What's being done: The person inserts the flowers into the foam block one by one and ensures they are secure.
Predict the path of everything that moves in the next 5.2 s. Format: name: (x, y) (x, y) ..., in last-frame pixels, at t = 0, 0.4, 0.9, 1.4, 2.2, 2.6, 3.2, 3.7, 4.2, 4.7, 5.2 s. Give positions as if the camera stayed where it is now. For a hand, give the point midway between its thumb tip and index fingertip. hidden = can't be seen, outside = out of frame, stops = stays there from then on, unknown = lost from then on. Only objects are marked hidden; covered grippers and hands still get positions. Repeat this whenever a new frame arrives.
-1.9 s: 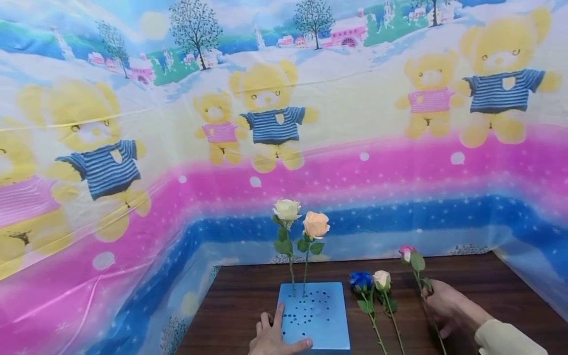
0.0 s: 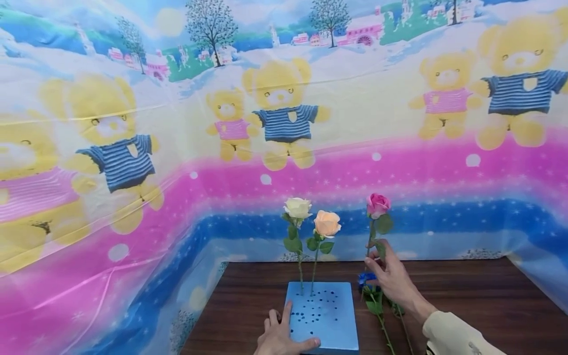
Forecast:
bright pink rose: (373, 229) (358, 230) (353, 233) (350, 235) (346, 240) stops
pale peach rose: (399, 312) (399, 312) (399, 312) (399, 312) (399, 312) (399, 312) (399, 312) (399, 312) (399, 312) (399, 312) (408, 298)
right hand: (356, 248) (342, 247) (337, 249) (333, 250) (330, 256) (331, 256) (341, 256) (389, 265) (401, 286) (394, 314) (392, 316)

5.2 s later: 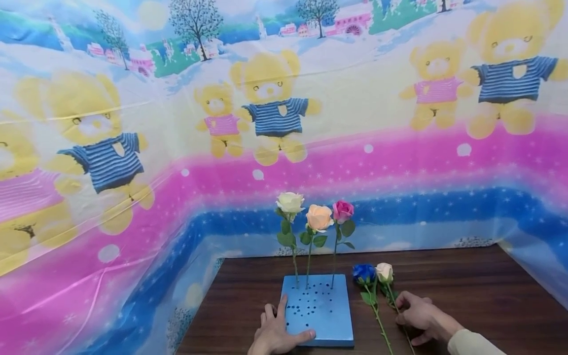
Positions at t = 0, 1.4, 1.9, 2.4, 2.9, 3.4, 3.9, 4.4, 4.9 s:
pale peach rose: (390, 294) (398, 289) (404, 266) (410, 234) (400, 229) (385, 229) (363, 233) (336, 236) (314, 243)
right hand: (386, 306) (388, 301) (389, 281) (388, 249) (380, 239) (369, 239) (348, 241) (322, 245) (303, 252)

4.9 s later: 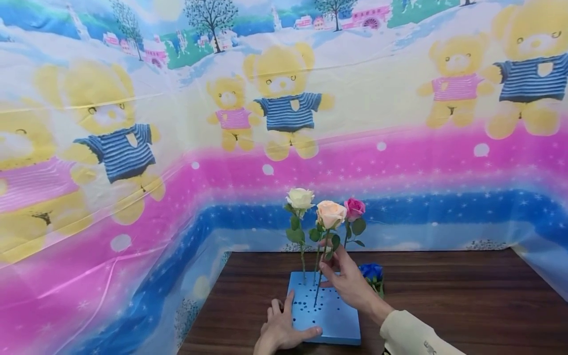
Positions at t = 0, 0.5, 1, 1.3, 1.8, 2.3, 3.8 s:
pale peach rose: (326, 241) (312, 247) (309, 250) (308, 251) (312, 251) (317, 251) (317, 252)
right hand: (312, 249) (298, 253) (296, 257) (295, 259) (296, 259) (301, 260) (335, 255)

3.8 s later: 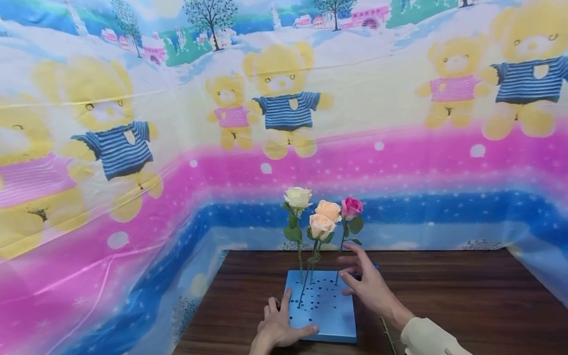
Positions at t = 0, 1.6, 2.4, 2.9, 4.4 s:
blue rose: (384, 321) (384, 321) hidden hidden (405, 228)
right hand: (333, 254) (373, 308) unknown

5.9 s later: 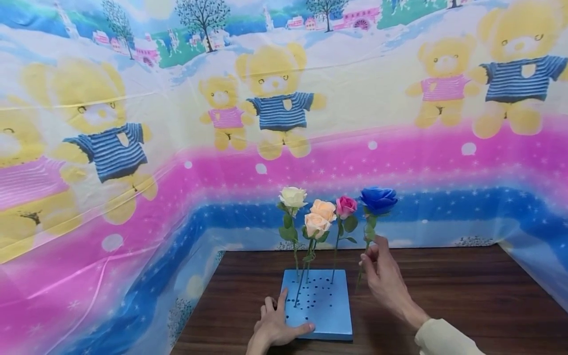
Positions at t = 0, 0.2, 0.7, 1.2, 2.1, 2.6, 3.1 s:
blue rose: (371, 228) (360, 231) (346, 238) (341, 240) (340, 241) (342, 243) (348, 244)
right hand: (354, 244) (344, 249) (331, 256) (327, 258) (325, 263) (324, 266) (336, 266)

